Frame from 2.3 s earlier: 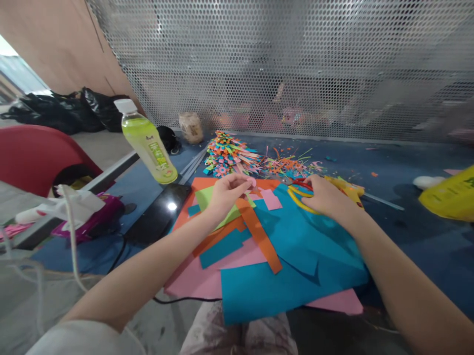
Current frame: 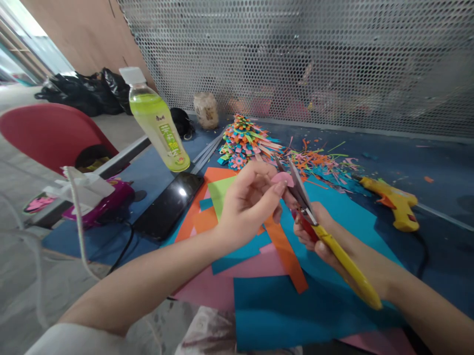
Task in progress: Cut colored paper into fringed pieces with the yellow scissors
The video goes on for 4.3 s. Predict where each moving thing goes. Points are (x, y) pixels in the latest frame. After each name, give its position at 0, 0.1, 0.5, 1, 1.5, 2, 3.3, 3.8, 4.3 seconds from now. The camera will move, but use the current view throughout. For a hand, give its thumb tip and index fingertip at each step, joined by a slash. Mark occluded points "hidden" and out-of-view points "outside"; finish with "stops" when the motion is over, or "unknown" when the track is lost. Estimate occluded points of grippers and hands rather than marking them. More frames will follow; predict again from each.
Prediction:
left hand: (288, 182)/(276, 183) (289, 182)/(277, 184) (288, 182)/(278, 182) (290, 182)/(279, 183) (291, 184)/(279, 185) (287, 183)/(278, 184) (285, 183)/(285, 186) stops

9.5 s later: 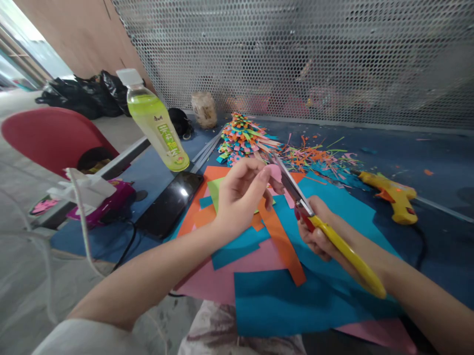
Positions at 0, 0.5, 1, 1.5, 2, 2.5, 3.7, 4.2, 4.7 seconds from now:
left hand: (276, 168)/(267, 177) (276, 168)/(269, 181) (276, 172)/(273, 184) (275, 172)/(276, 185) (283, 177)/(284, 190) (284, 177)/(282, 187) (275, 174)/(275, 184) stops

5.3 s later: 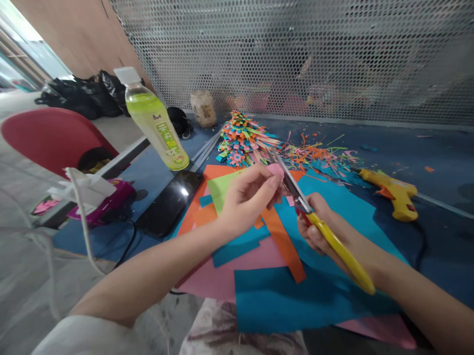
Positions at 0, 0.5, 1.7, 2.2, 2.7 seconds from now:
left hand: (282, 176)/(278, 191) (278, 170)/(276, 181) (273, 168)/(273, 179) (267, 162)/(263, 172) (273, 165)/(268, 175)

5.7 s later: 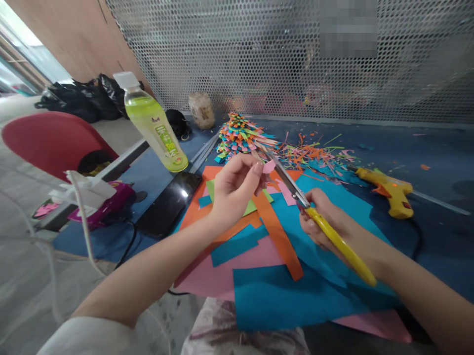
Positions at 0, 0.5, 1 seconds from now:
left hand: (264, 163)/(262, 174) (268, 165)/(266, 176) (279, 174)/(274, 184)

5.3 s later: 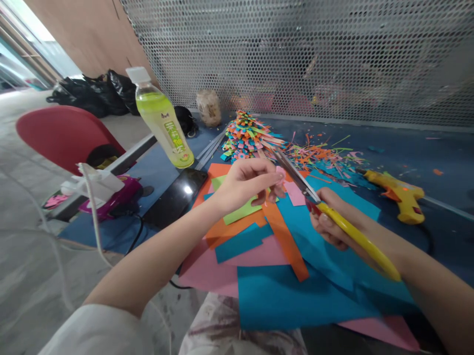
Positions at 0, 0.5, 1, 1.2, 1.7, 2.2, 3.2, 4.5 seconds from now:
yellow and red scissors: hidden (321, 200) (302, 210) (313, 219) stops
small folded pink paper piece: (281, 174) (288, 171) (297, 189) (298, 192) (306, 199) (306, 201) (307, 205) (304, 209)
left hand: (289, 174)/(277, 188) (290, 172)/(285, 184) (297, 191)/(289, 205) (300, 194)/(290, 207) (306, 197)/(299, 212) (311, 206)/(302, 218) (318, 211)/(311, 225) (305, 215)/(298, 216)

